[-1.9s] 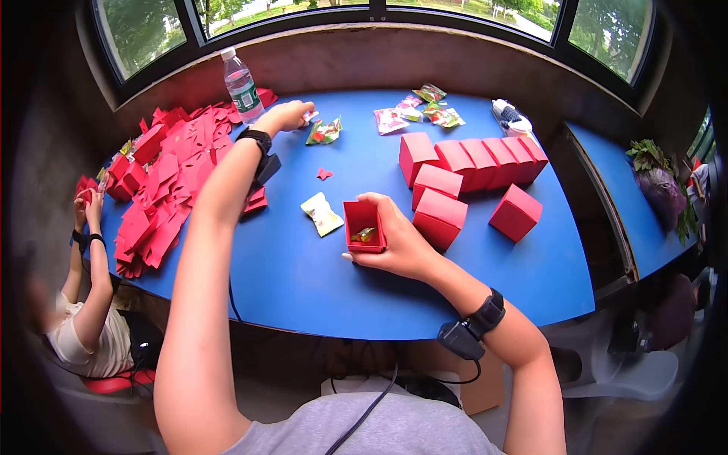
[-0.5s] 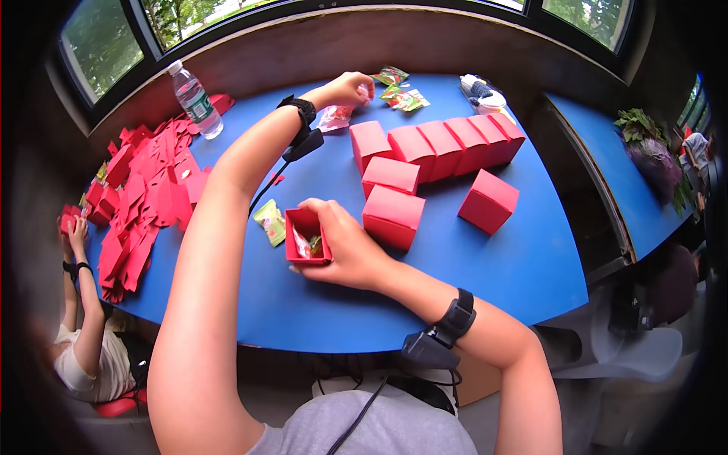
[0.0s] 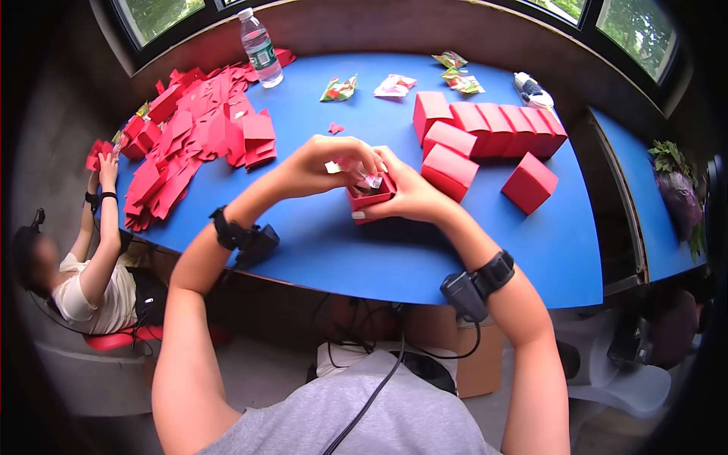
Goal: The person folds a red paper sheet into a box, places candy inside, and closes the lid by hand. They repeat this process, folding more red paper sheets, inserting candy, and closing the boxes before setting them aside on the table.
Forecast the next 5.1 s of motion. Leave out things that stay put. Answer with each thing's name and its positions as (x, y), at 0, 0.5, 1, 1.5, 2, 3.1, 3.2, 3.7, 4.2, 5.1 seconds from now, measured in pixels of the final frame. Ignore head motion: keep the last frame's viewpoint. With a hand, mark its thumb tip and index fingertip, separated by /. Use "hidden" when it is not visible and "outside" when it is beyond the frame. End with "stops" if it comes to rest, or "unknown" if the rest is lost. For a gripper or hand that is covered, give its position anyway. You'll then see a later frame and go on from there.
red paper box: (371, 193) (369, 190) (369, 190) (369, 194) (364, 192) (367, 177) (365, 178) (362, 190) (360, 188) (356, 197)
pink wrapped candy: (359, 173) (350, 177) (354, 187) (362, 188) (357, 193) (355, 177) (353, 176) hidden hidden hidden
left hand: (359, 182)/(373, 169) (362, 186)/(369, 166) (341, 172)/(360, 171) (361, 185)/(382, 173) (352, 179)/(370, 161) (359, 147)/(351, 107) (352, 168)/(338, 130) (344, 160)/(344, 110) (356, 174)/(363, 148) (352, 186)/(364, 177)
right hand: (359, 217)/(358, 160) (358, 222)/(357, 162) (358, 224)/(357, 160) (360, 222)/(356, 167) (358, 226)/(353, 161) (374, 205)/(391, 120) (390, 213)/(376, 121) (373, 182)/(369, 140) (366, 182)/(361, 146) (364, 216)/(363, 148)

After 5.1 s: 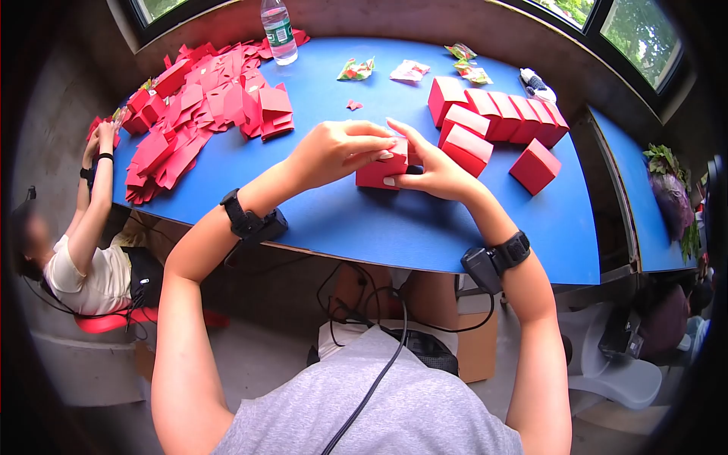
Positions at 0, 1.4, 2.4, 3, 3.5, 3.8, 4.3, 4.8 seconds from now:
red paper box: (382, 165) (529, 178) (516, 172) stops
red paper box: hidden hidden hidden hidden (191, 60) (317, 80) (401, 93) (394, 115)
creased red box blank: hidden hidden (235, 125) (215, 123) stops
left hand: (382, 153)/(394, 145) (518, 173)/(535, 153) (275, 103)/(253, 107) (204, 101)/(171, 102) (189, 41)/(193, 53) (300, 76)/(303, 46) (403, 122)/(403, 59) (377, 125)/(386, 105)
right hand: (389, 184)/(389, 121) (392, 189)/(383, 156) (393, 192)/(382, 166) (393, 187)/(380, 164) (394, 182)/(380, 161) (388, 169)/(386, 119) (398, 102)/(444, 63) (394, 124)/(404, 104)

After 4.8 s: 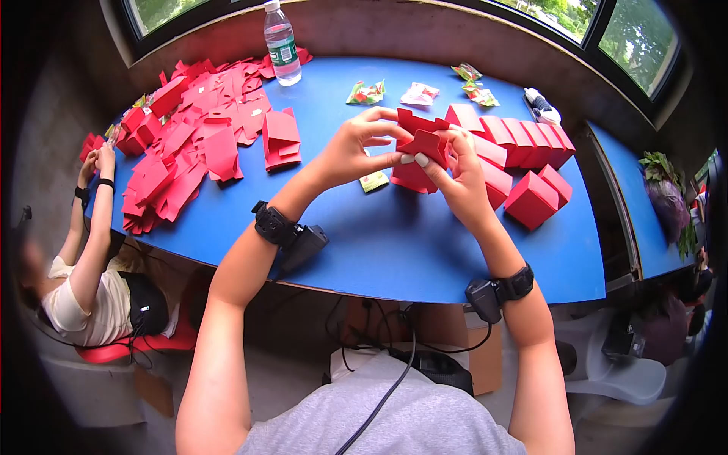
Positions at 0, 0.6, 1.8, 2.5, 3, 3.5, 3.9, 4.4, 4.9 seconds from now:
red paper box: (420, 150) (421, 155) (419, 162) (425, 164) (415, 161) (419, 165) (417, 161) (417, 158) (419, 167)
left hand: (403, 161)/(412, 141) (411, 158)/(412, 152) (405, 162)/(405, 154) (405, 164)/(431, 142) (398, 160)/(406, 142) (412, 166)/(410, 159) (407, 156)/(405, 155) (398, 148)/(399, 149) (404, 160)/(397, 160)
right hand: (420, 160)/(429, 139) (414, 163)/(441, 133) (419, 171)/(420, 144) (428, 176)/(437, 158) (432, 155)/(447, 155) (424, 159)/(422, 133) (417, 169)/(420, 159) (417, 169)/(413, 152) (413, 188)/(420, 127)

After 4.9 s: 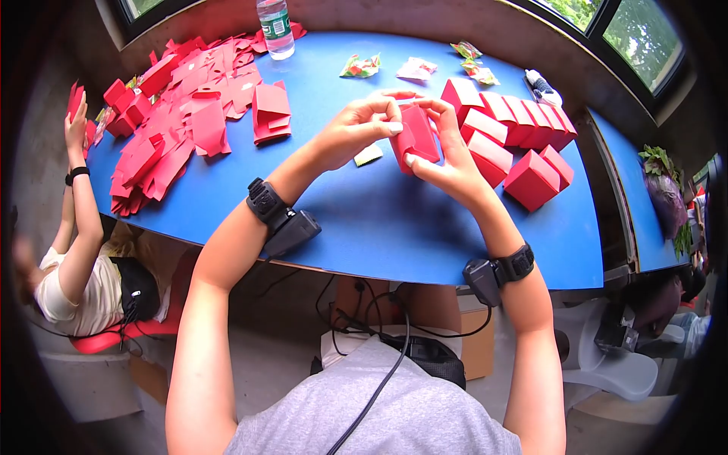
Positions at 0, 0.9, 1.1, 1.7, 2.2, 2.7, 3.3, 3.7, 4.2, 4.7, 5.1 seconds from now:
red paper box: (415, 138) (413, 139) (420, 139) (418, 164) (412, 164) (413, 158) (388, 122) (394, 120) (398, 148) (402, 144) (406, 142)
green and red wrapped candy: (361, 66) (361, 66) (361, 66) (361, 66) (361, 66) (361, 66) (361, 66) (361, 66) (361, 66) (362, 62) (404, 131)
left hand: (399, 129)/(391, 130) (413, 136)/(402, 84) (387, 146)/(392, 58) (408, 164)/(420, 153) (400, 177)/(431, 133) (397, 187)/(445, 116) (392, 152)/(382, 105) (403, 143)/(385, 103) (394, 152)/(375, 125) (358, 73)/(352, 65) (361, 133)/(392, 117)
right hand: (408, 159)/(417, 96) (385, 175)/(429, 106) (430, 130)/(440, 100) (438, 117)/(401, 130) (435, 120)/(404, 134) (439, 120)/(402, 143) (391, 163)/(378, 136) (406, 133)/(423, 101) (379, 175)/(396, 118) (384, 171)/(410, 115) (388, 168)/(414, 117)

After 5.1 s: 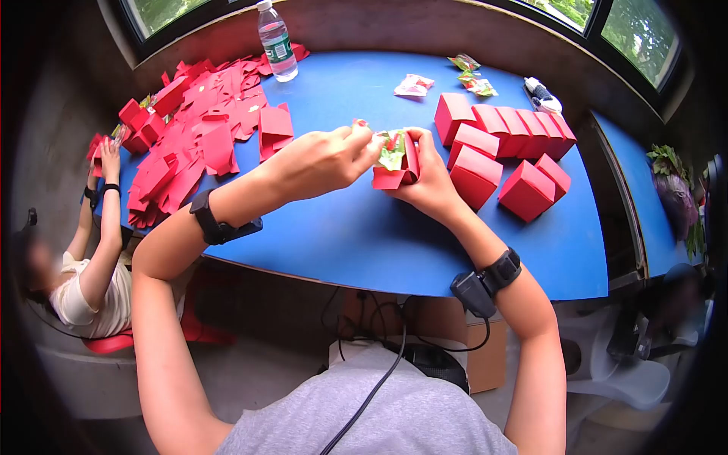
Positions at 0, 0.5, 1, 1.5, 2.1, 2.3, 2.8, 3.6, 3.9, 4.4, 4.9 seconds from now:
red paper box: (396, 160) (401, 158) (394, 159) (388, 166) (385, 171) (383, 176) (388, 168) (386, 160) (392, 158) (393, 157) (395, 164)
green and red wrapped candy: (390, 150) (400, 153) (398, 158) (385, 173) (384, 165) (383, 170) (380, 167) hidden hidden hidden hidden
pink wrapped candy: (414, 85) (414, 85) (414, 85) (414, 85) (417, 88) (419, 84) (334, 127) (325, 138) stops
left hand: (351, 154)/(378, 138) (374, 169)/(387, 167) (377, 170)/(394, 170) (388, 166)/(390, 130) (418, 104)/(427, 74) (416, 90)/(421, 84) (324, 136)/(334, 111) (366, 142)/(369, 121) (385, 152)/(390, 142) (382, 140)/(403, 126) (397, 161)/(406, 157)
right hand: (379, 186)/(403, 135) (381, 185)/(407, 134) (372, 189)/(401, 128) (375, 191)/(400, 134) (373, 193)/(396, 137) (375, 202)/(389, 145) (374, 201)/(386, 142) (391, 173)/(423, 116) (405, 150)/(442, 101) (383, 177)/(401, 125) (386, 181)/(408, 120)

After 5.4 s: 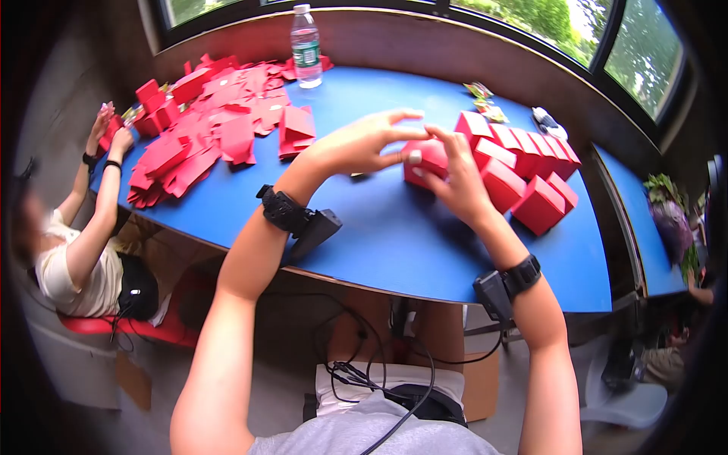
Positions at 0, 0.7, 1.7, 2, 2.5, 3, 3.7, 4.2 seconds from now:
red paper box: (425, 163) (453, 162) (456, 156) (456, 156) (456, 156) (456, 156) hidden hidden
creased red box blank: (237, 139) (261, 104) (286, 92) stops
flat red box blank: hidden hidden (260, 115) (260, 115) (251, 116) (304, 76) (440, 132) (440, 134)
left hand: (414, 157)/(428, 139) (263, 79)/(242, 82) (224, 108)/(216, 93) (229, 125)/(212, 129) (231, 126)/(226, 108) (278, 59)/(283, 59) (440, 112)/(442, 122) (433, 124)/(422, 129)
right hand: (423, 170)/(430, 126) (445, 143)/(452, 135) (426, 175)/(422, 164) (428, 176)/(423, 165) (431, 172)/(428, 164) (415, 184)/(417, 163) (407, 196)/(478, 101) (485, 122)/(469, 108)

